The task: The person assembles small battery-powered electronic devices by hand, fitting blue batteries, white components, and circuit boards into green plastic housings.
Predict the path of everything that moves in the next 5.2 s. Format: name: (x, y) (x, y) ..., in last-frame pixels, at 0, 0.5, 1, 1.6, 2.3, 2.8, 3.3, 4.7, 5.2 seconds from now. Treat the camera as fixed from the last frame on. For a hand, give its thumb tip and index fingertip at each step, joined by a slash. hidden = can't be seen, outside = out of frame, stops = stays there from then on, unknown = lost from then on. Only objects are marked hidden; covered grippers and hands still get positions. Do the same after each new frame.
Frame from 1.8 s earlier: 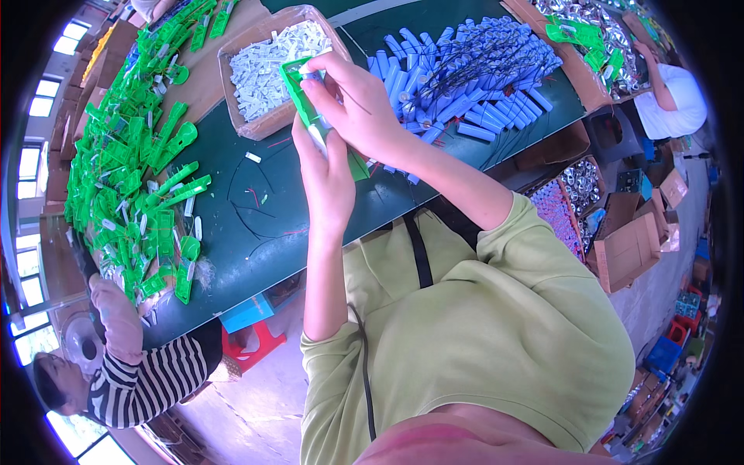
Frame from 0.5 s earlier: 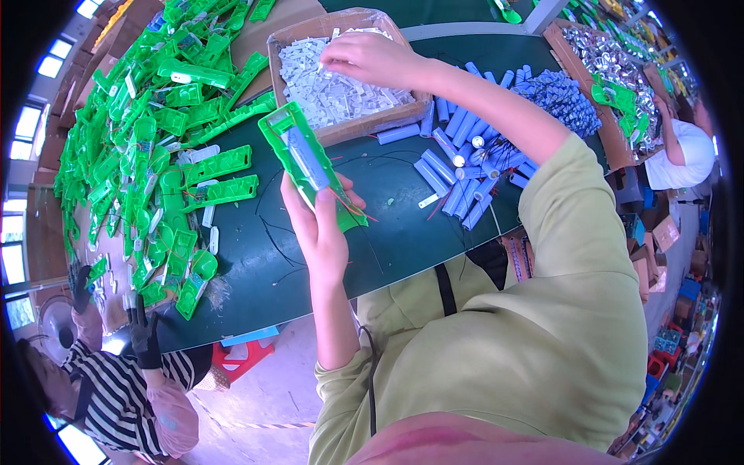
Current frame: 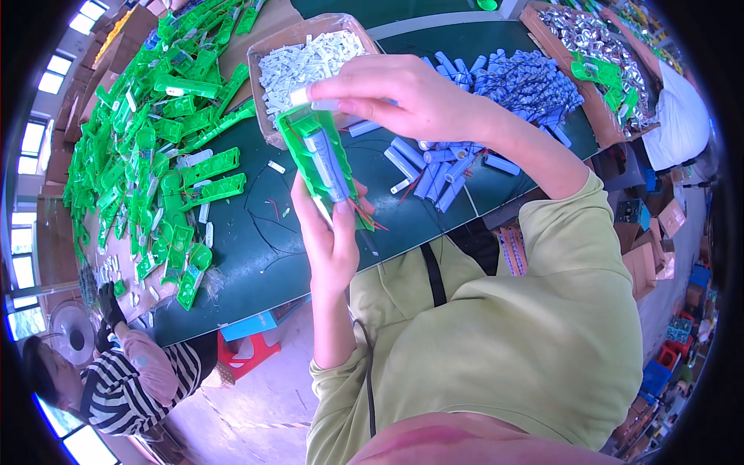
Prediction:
green plastic housing with wired board: (324, 165) (338, 160) (337, 153) (334, 155) (331, 156) (405, 23) (417, 10) (416, 2) (416, 2)
green plastic housing with wired board: hidden hidden hidden hidden hidden hidden hidden (278, 83) (359, 89)
blue cylindrical battery: (328, 165) (354, 155) (357, 145) (344, 139) (333, 135) (394, 7) (412, 2) outside hidden
small white plastic piece: (324, 105) (340, 89) (337, 84) (319, 98) (312, 101) hidden hidden hidden hidden
left hand: (341, 197)/(312, 161) (356, 187)/(341, 153) (357, 176)/(344, 148) unknown
right hand: (343, 115)/(308, 98) (353, 102)/(328, 82) (343, 76)/(344, 65) (332, 94)/(343, 86) (340, 126)/(330, 101) outside outside (325, 154)/(312, 93) (380, 77)/(343, 51)

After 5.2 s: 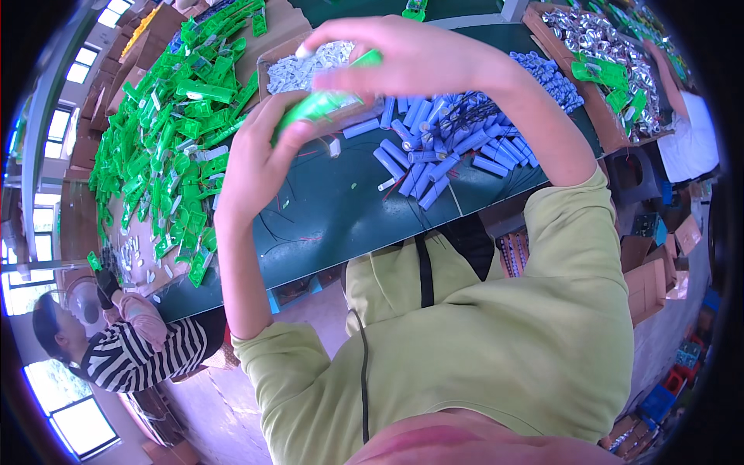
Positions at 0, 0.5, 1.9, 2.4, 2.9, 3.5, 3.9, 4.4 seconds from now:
green plastic housing with wired board: (328, 99) (229, 72) (363, 126) (375, 153) (371, 128) (348, 117) (348, 116) (355, 104)
left hand: (302, 121)/(297, 100) (207, 118)/(270, 80) (361, 158)/(352, 153) (344, 165)/(386, 178) (355, 143)/(382, 130) (337, 142)/(341, 116) (337, 135)/(346, 114) (363, 123)/(363, 106)
right hand: (334, 90)/(315, 68) (376, 199)/(355, 199) (410, 64)/(389, 60) (413, 90)/(379, 93) (434, 130)/(430, 100) (383, 162)/(381, 136) (371, 150)/(381, 148) (417, 82)/(419, 79)

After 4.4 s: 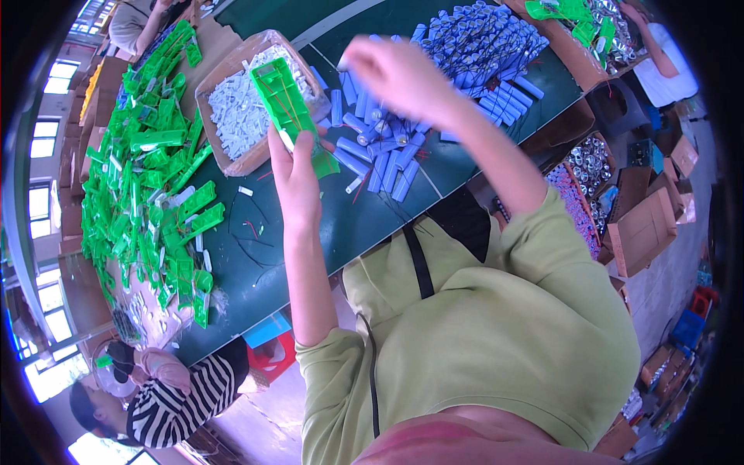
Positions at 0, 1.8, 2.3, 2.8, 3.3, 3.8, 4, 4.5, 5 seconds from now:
green plastic housing with wired board: (291, 114) (222, 170) (225, 180) (243, 168) (244, 166) (278, 160) (286, 164) (279, 115) outside
blue cylindrical battery: hidden (210, 161) (218, 174) (237, 158) (242, 157) (285, 159) (289, 158) (277, 98) outside
small white plastic piece: hidden hidden hidden (254, 103) (259, 94) (242, 125) (243, 123) (231, 75) hidden
left hand: (304, 131)/(300, 112) (231, 183)/(229, 167) (230, 192)/(225, 176) (247, 181)/(239, 163) (252, 180)/(245, 162) (290, 195)/(262, 165) (293, 192)/(274, 160) (262, 136)/(264, 114) (207, 131)/(193, 112)
right hand: (353, 67)/(355, 63) (259, 95)/(246, 86) (253, 79)/(252, 73) (272, 104)/(266, 102) (262, 102)/(265, 88) (254, 123)/(237, 104) (259, 124)/(242, 95) (250, 100)/(237, 80) outside

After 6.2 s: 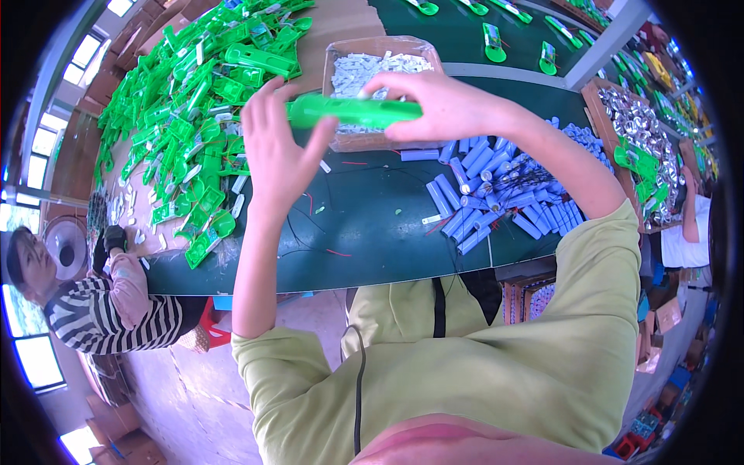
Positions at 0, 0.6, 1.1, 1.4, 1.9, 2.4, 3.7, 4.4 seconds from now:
green plastic housing shell: (352, 112) (287, 174) (294, 180) stops
green plastic housing with wired board: hidden (260, 60) (247, 84) (257, 92) (237, 141) (244, 245) (328, 70) (502, 93)
left hand: (321, 115)/(302, 101) (267, 176)/(258, 166) (243, 143)/(238, 131) (231, 101)/(248, 105) (214, 149)/(242, 136) (232, 243)/(253, 237) (313, 67)/(363, 38) (505, 110)/(507, 104)
right hand: (386, 128)/(362, 93) (271, 110)/(281, 99) (251, 66)/(272, 71) (249, 96)/(280, 90) (234, 51)/(246, 72) (91, 122)/(104, 112) (519, 221)/(499, 183) (576, 115)/(556, 128)

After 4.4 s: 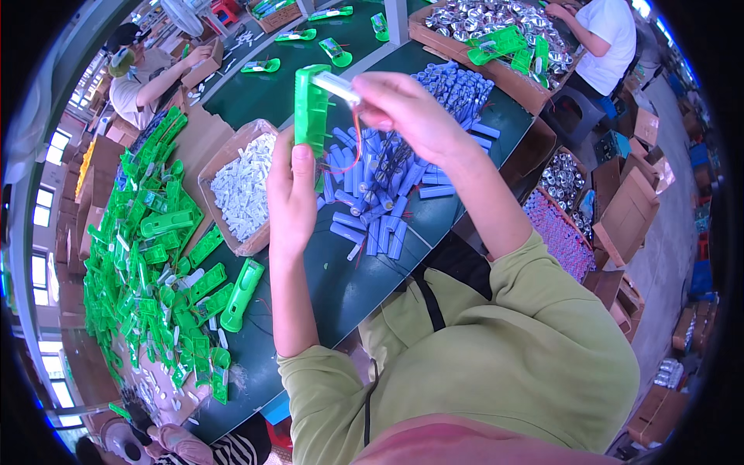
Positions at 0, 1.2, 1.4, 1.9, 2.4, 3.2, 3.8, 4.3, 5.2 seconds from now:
green plastic housing with wired board: (310, 122) (312, 133) (294, 127) (279, 137) (268, 133) (308, 134) (281, 152) (136, 242) (224, 159)
blue cylindrical battery: hidden hidden hidden hidden hidden (314, 117) (267, 135) (111, 233) (204, 139)
left hand: (301, 145)/(313, 130) (305, 143)/(305, 123) (292, 144)/(290, 125) (288, 150)/(281, 128) (275, 149)/(266, 126) (320, 152)/(306, 123) (272, 149)/(278, 141) (124, 243)/(132, 225) (214, 177)/(215, 146)
right hand: (351, 90)/(351, 114) (327, 143)/(330, 145) (314, 160)/(321, 158) (340, 143)/(334, 135) (358, 116)/(359, 104) (309, 104)/(314, 92) (264, 108)/(263, 89) (255, 152)/(254, 150) (237, 110)/(229, 93)

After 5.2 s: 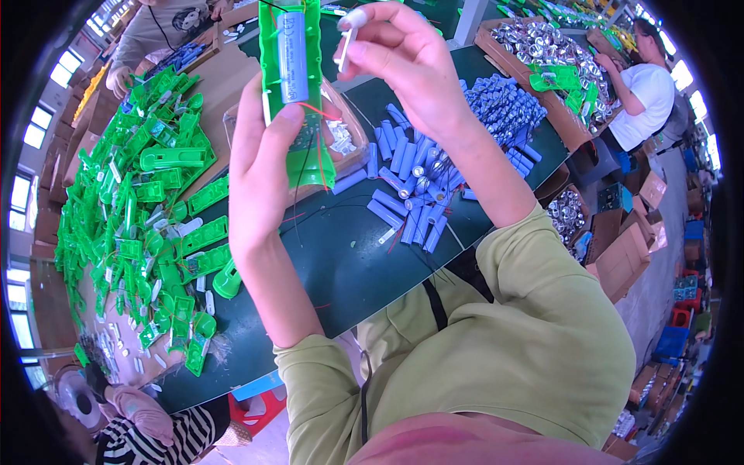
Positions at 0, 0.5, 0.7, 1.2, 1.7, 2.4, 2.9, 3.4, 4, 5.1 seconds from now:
green plastic housing with wired board: (295, 93) (318, 93) (323, 94) (323, 96) (340, 83) (385, 41) (385, 41) (385, 41) (385, 41) hidden
green plastic housing with wired board: hidden hidden hidden hidden hidden (139, 172) (249, 82) (238, 75) (242, 75) (382, 84)
blue cylindrical battery: (292, 57) (323, 69) (327, 69) (329, 70) (336, 55) (389, 35) (389, 35) (389, 35) hidden hidden
small white plastic piece: (348, 49) (322, 19) (322, 17) (325, 19) hidden hidden hidden hidden hidden hidden
left hand: (294, 105)/(294, 72) (327, 110)/(314, 70) (326, 111)/(315, 78) (331, 111)/(325, 82) (306, 107)/(288, 96) (148, 181)/(131, 165) (204, 95)/(234, 73) (265, 92)/(273, 78) (258, 88)/(264, 90) (388, 126)/(354, 101)
right hand: (354, 39)/(344, 19) (339, 21)/(351, 21) (337, 19)/(347, 19) (353, 41)/(355, 17) (333, 35)/(327, 23) (376, 10)/outside (312, 126)/(274, 89) (402, 193)/(354, 200) (500, 49)/(435, 31) (423, 8)/(396, 11)

